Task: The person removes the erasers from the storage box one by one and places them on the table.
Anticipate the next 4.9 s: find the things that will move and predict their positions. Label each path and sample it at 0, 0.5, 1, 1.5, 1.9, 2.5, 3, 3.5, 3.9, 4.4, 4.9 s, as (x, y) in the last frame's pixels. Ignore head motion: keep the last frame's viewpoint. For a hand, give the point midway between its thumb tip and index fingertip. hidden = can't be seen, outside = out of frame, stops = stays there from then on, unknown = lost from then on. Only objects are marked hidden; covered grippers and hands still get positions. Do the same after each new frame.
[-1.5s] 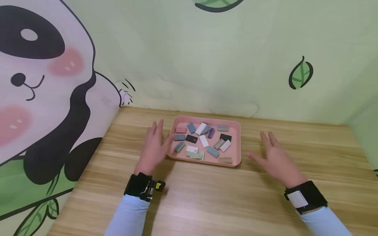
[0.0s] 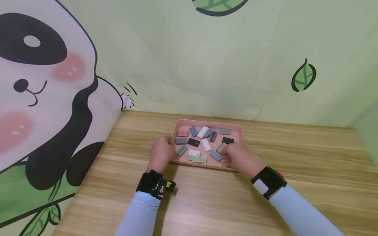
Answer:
tan eraser: (226, 164) (225, 163) (225, 163) (225, 162) (240, 140) (266, 138) (266, 139) stops
right hand: (216, 158) (217, 159) (217, 160) (217, 158) (232, 139) (259, 135) (259, 135) (249, 129) (215, 138) (215, 146) (220, 148)

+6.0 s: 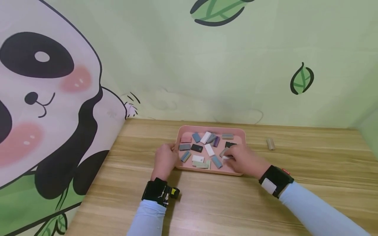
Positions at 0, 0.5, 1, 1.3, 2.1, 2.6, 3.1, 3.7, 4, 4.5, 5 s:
white eraser: (226, 157) (259, 132) (281, 142) stops
right hand: (220, 157) (250, 130) (272, 137) (271, 138) (271, 139) (260, 131) (222, 140) (218, 149) (215, 153) (215, 156) (218, 151)

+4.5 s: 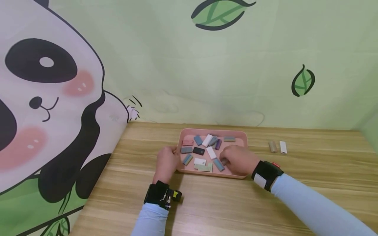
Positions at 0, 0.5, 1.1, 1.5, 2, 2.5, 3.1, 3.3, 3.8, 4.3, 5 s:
gray-brown eraser: (225, 161) (228, 154) (264, 137) (283, 136) (294, 142) (293, 144) (293, 146) stops
right hand: (217, 158) (220, 153) (252, 135) (272, 134) (283, 140) (282, 141) (282, 142) (282, 138) (235, 140) (221, 148) (222, 151)

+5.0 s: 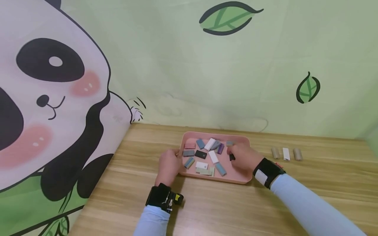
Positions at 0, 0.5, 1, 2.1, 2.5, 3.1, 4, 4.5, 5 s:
black eraser: (232, 157) (232, 160) (238, 148) (300, 141) (308, 147) (307, 152) (308, 154) stops
right hand: (224, 155) (225, 159) (228, 148) (287, 140) (295, 145) (295, 149) (292, 141) (249, 132) (222, 142)

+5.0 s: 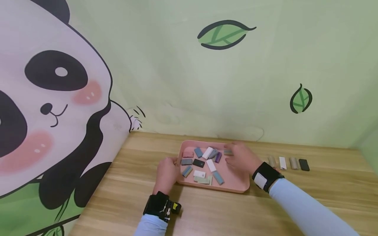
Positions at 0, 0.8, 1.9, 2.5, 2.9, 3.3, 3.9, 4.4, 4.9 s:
gray-green eraser: (228, 151) (227, 152) (228, 159) (230, 157) (243, 150) (259, 145) (286, 143) (313, 150) (318, 159)
right hand: (220, 150) (221, 151) (221, 157) (222, 156) (234, 148) (249, 144) (275, 141) (298, 148) (304, 156)

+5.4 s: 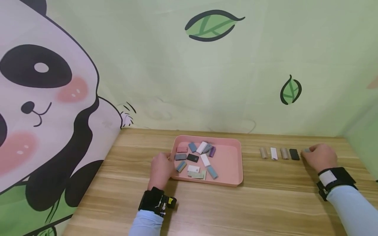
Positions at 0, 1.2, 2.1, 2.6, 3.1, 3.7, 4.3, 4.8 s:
blue eraser: (212, 172) (211, 170) (211, 168) (212, 169) (218, 163) (241, 153) (281, 156) (302, 162)
right hand: (295, 148) (206, 164) (205, 167) (207, 166) (210, 158) (231, 147) (270, 151) (288, 157)

